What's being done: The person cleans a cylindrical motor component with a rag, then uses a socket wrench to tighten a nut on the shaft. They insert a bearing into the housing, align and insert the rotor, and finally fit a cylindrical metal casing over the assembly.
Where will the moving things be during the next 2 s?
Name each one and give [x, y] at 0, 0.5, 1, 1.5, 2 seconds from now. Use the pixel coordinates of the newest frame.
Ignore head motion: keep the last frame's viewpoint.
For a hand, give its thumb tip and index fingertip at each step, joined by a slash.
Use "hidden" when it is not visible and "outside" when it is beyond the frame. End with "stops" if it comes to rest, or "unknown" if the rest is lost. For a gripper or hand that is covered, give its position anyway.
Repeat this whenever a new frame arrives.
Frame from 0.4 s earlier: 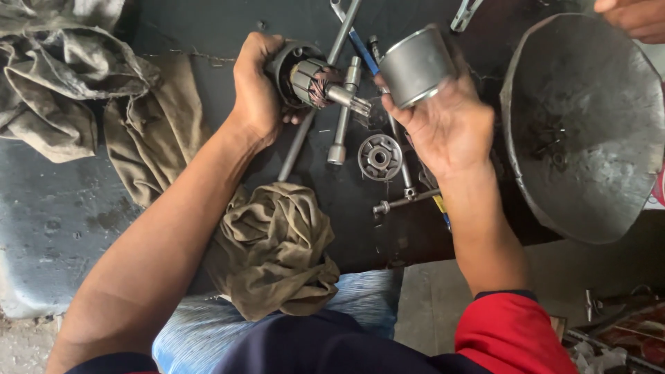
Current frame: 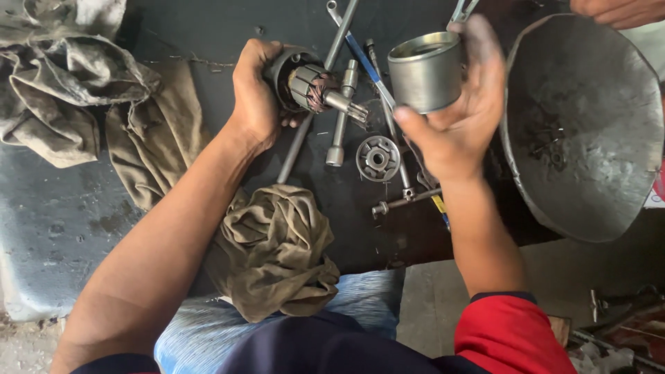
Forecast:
motor rotor with copper windings in end housing: [308, 86] [308, 84] [293, 113] [294, 70] [298, 95]
cylindrical metal casing: [426, 73] [449, 75] [435, 74] [427, 75] [415, 91]
left hand: [267, 42]/[316, 68] [270, 39]/[318, 65] [264, 55]/[317, 75] [231, 13]/[315, 68] [250, 18]/[328, 91]
right hand: [397, 105]/[486, 33] [500, 83]/[437, 37] [457, 93]/[434, 62] [450, 85]/[422, 65] [448, 99]/[421, 102]

